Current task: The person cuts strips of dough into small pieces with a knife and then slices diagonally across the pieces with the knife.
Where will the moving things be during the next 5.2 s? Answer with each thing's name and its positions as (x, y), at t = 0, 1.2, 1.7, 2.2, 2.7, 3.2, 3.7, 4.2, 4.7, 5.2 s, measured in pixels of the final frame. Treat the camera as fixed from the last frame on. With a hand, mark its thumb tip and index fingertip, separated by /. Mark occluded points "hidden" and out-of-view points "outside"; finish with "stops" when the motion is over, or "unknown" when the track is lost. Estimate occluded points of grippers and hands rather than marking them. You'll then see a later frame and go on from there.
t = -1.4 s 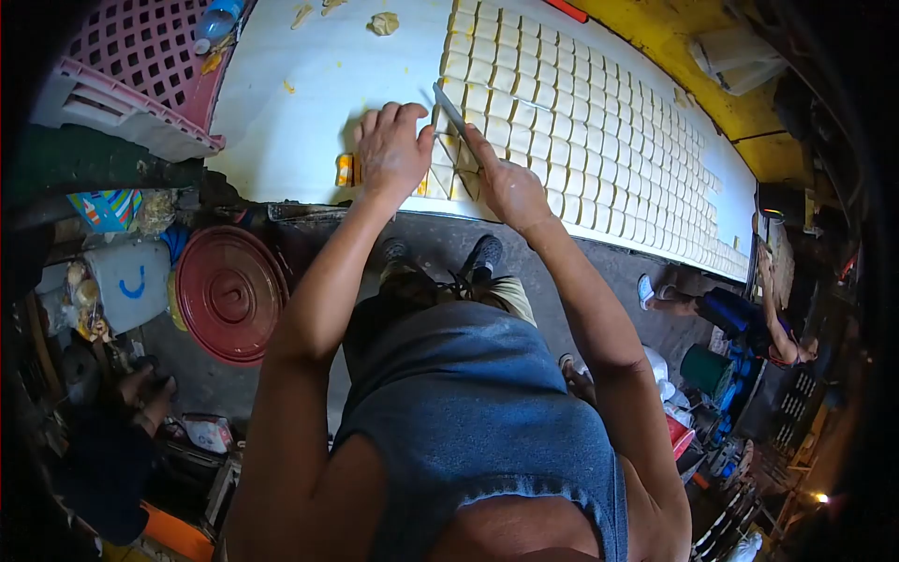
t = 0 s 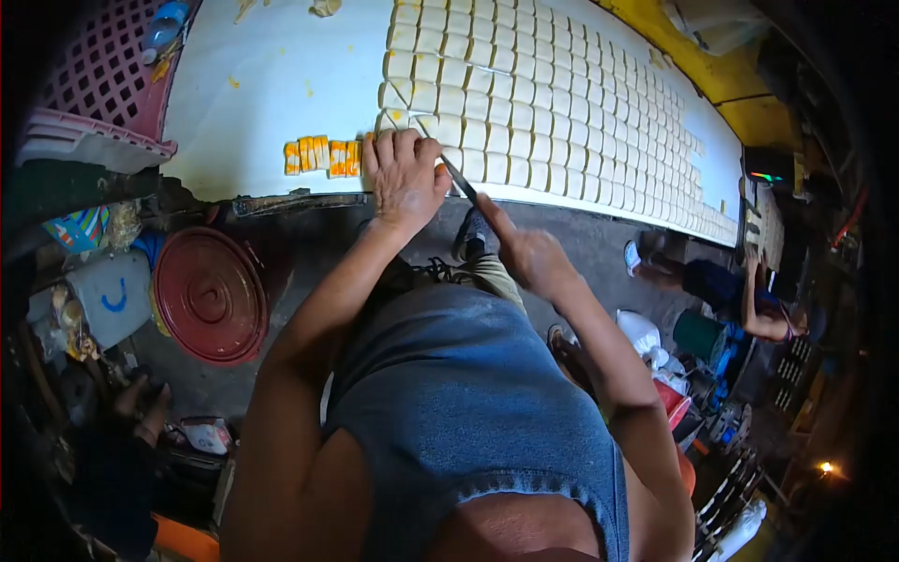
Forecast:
long kitchen knife with dark handle: (472, 195) (423, 76) (423, 79) (430, 92) (446, 118) (482, 174) (472, 78) (428, 53) (432, 60) (455, 95)
left hand: (439, 170)/(435, 151) (368, 81)/(362, 68) (389, 65)/(382, 53) (410, 92)/(406, 77) (441, 137)/(439, 116) (466, 171)/(462, 150) (476, 171)/(479, 146) (386, 37)/(378, 26) (393, 35)/(387, 26) (418, 73)/(415, 56)
right hand: (509, 246)/(485, 193) (446, 122)/(430, 66) (446, 109)/(421, 62) (445, 124)/(431, 78) (475, 163)/(455, 110) (513, 226)/(494, 172) (485, 122)/(479, 57) (446, 89)/(431, 37) (459, 83)/(434, 44) (484, 129)/(457, 85)

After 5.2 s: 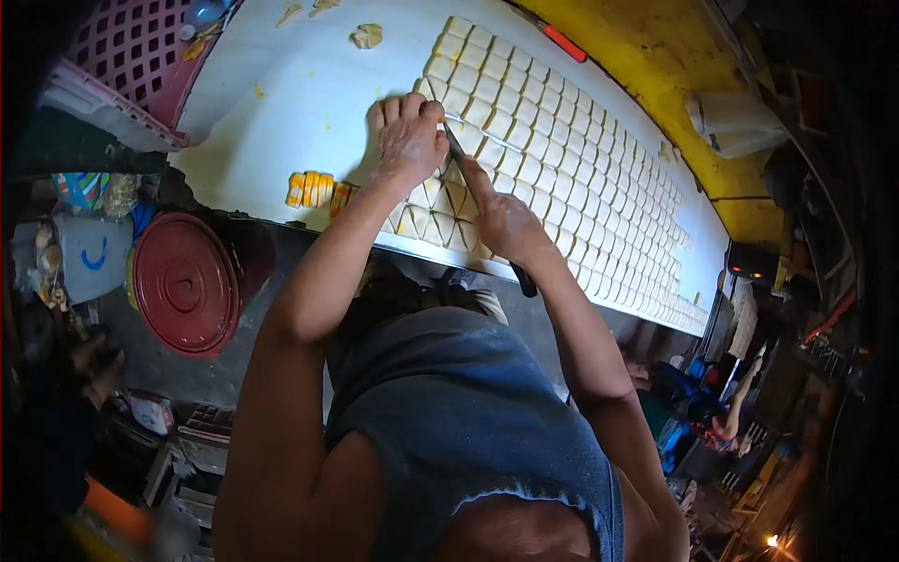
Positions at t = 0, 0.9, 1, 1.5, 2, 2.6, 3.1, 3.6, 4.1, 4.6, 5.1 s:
long kitchen knife with dark handle: (465, 166) (487, 235) (481, 221) (556, 216) (459, 90) (468, 106) (481, 142) (490, 177) (501, 220) (504, 231) (604, 267)
left hand: (436, 134)/(438, 116) (470, 224)/(473, 205) (479, 249)/(482, 232) (479, 259)/(484, 215) (419, 97)/(413, 81) (434, 66)/(432, 53) (450, 104)/(449, 87) (465, 147)/(466, 126) (489, 208)/(489, 191) (501, 252)/(503, 235) (510, 226)/(513, 213)
right hand: (483, 206)/(469, 155) (498, 284)/(498, 229) (494, 278)/(492, 224) (551, 263)/(568, 202) (464, 127)/(466, 72) (487, 133)/(469, 86) (497, 173)/(482, 124) (505, 215)/(495, 161) (510, 251)/(505, 197) (513, 283)/(510, 232) (602, 306)/(618, 256)

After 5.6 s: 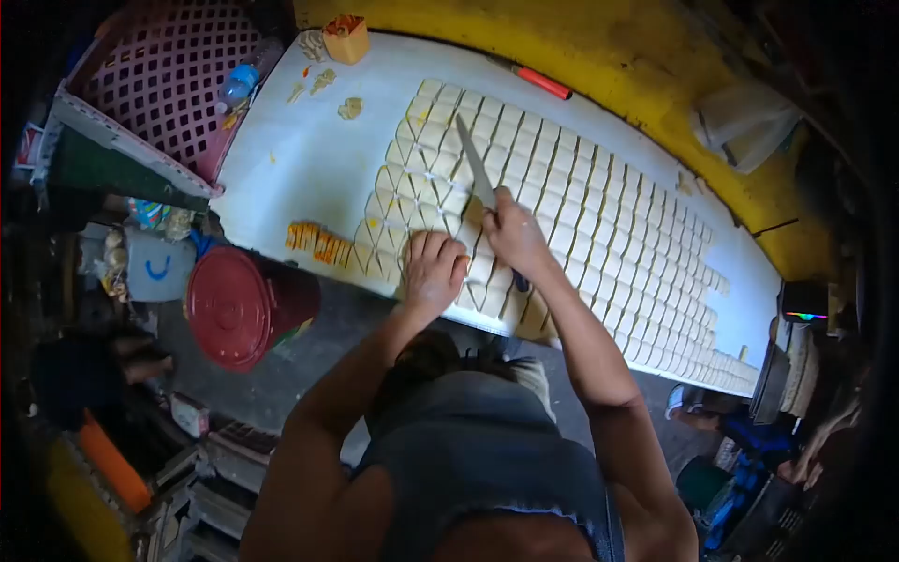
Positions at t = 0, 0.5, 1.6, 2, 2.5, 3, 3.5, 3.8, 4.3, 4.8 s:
long kitchen knife with dark handle: (482, 183) (432, 127) (445, 164) (458, 193) (471, 235) (484, 275) (496, 298) (512, 335) (499, 207) (442, 105)
left hand: (464, 262)/(461, 250) (392, 131)/(389, 122) (422, 138)/(421, 124) (434, 170)/(436, 154) (446, 200)/(444, 185) (458, 238)/(457, 219) (476, 279)/(476, 261) (487, 306)/(489, 292) (488, 302)/(490, 273) (408, 100)/(404, 90)
right hand: (488, 215)/(498, 205) (445, 158)/(442, 114) (456, 182)/(447, 150) (470, 216)/(464, 178) (481, 259)/(474, 215) (495, 309)/(490, 259) (508, 343)/(504, 296) (530, 379)/(521, 336) (501, 236)/(509, 182) (448, 135)/(448, 90)

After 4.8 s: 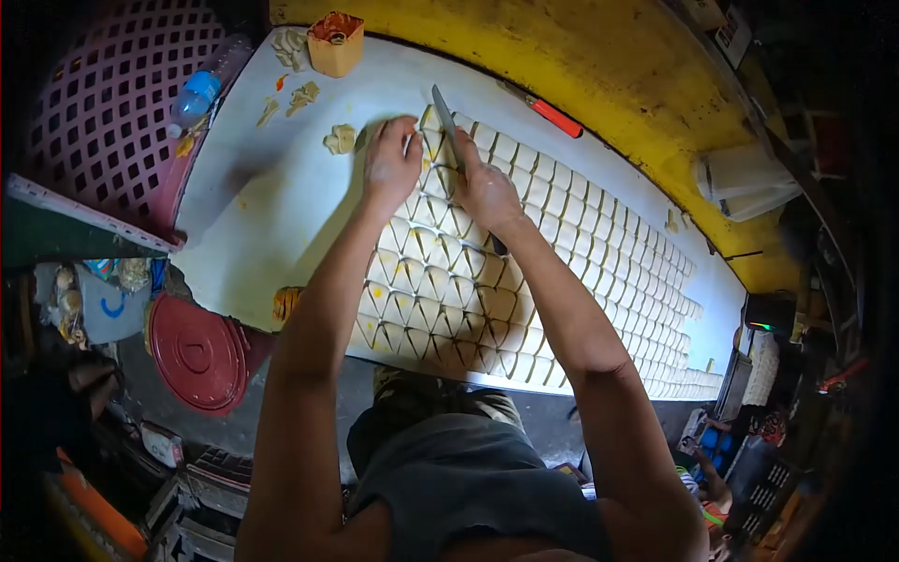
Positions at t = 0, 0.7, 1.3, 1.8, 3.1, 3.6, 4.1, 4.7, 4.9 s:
long kitchen knife with dark handle: (457, 146) (462, 157) (477, 201) (498, 267) (529, 368) (544, 408) (604, 395) (482, 159) (481, 159)
left hand: (415, 136)/(411, 122) (435, 125)/(435, 111) (461, 197)/(460, 177) (471, 235)/(473, 215) (507, 341)/(510, 327) (519, 376)/(523, 364) (509, 314)/(500, 276) (464, 223)/(459, 200) (450, 129)/(449, 111)
right hand: (461, 182)/(464, 128) (471, 180)/(461, 138) (485, 234)/(478, 183) (507, 297)/(502, 244) (537, 396)/(534, 355) (558, 441)/(556, 407) (599, 416)/(623, 378) (485, 193)/(489, 141) (486, 191)/(485, 140)

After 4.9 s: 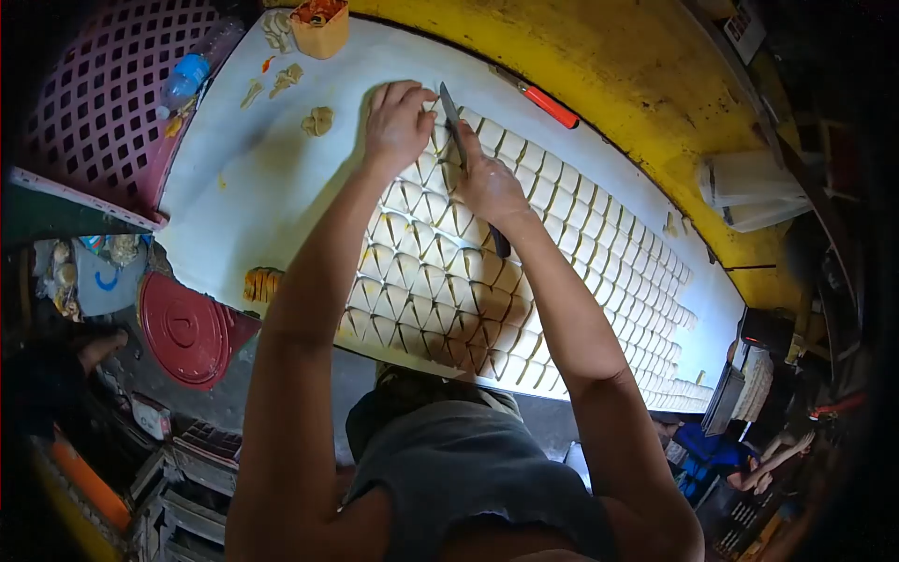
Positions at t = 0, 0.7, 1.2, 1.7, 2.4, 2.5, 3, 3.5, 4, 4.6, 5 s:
long kitchen knife with dark handle: (461, 145) (473, 179) (488, 235) (496, 276) (508, 327) (512, 348) (520, 371) (552, 426) (491, 163) (482, 142) (494, 181)
left hand: (429, 113)/(430, 94) (446, 151)/(449, 132) (456, 191)/(460, 171) (471, 234)/(474, 215) (489, 312)/(491, 294) (488, 311)/(490, 293) (503, 350)/(506, 339) (510, 374)/(515, 364) (460, 252)/(460, 228) (463, 121)/(463, 106) (472, 160)/(477, 141)
right hand: (465, 178)/(467, 125) (486, 201)/(473, 151) (501, 268)/(490, 211) (503, 308)/(500, 254) (517, 362)/(514, 315) (520, 377)/(515, 332) (525, 409)/(528, 366) (557, 449)/(561, 410) (490, 195)/(501, 139) (495, 167)/(486, 121) (496, 199)/(493, 150)

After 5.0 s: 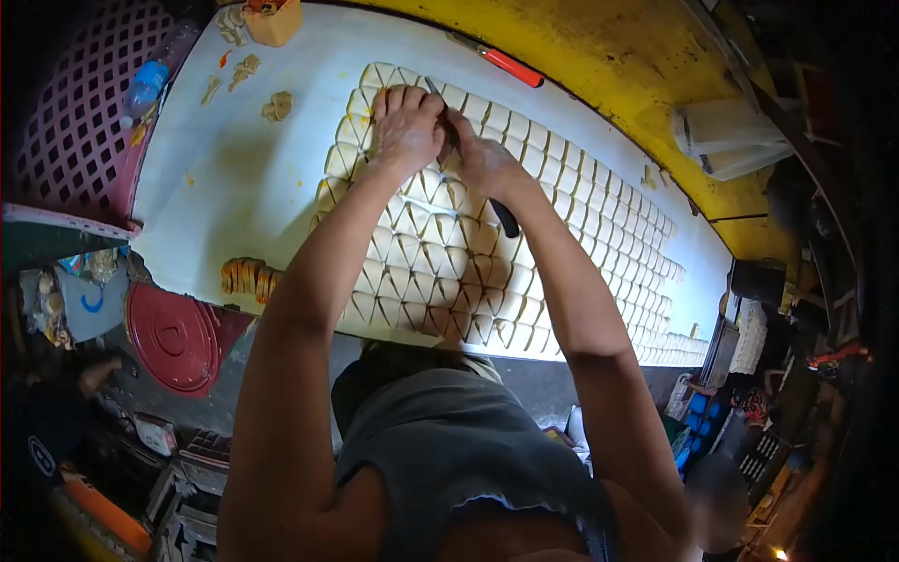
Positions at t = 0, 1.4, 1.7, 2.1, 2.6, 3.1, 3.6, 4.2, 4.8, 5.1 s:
long kitchen knife with dark handle: (459, 143) (505, 277) (502, 270) (512, 303) (523, 331) (604, 387) (493, 155) (471, 122) (479, 145) (487, 171)
left hand: (436, 125)/(438, 106) (475, 241)/(477, 222) (491, 281)/(494, 264) (505, 313)/(509, 298) (515, 345)/(519, 332) (506, 302)/(507, 267) (508, 306)/(500, 267) (444, 95)/(444, 79) (458, 133)/(460, 110) (471, 166)/(475, 141)
right hand: (463, 161)/(455, 113) (516, 304)/(505, 252) (507, 303)/(507, 255) (519, 332)/(518, 288) (531, 370)/(531, 331) (599, 411)/(620, 375) (493, 190)/(499, 132) (478, 145)/(470, 96) (479, 171)/(478, 121) (480, 193)/(486, 145)

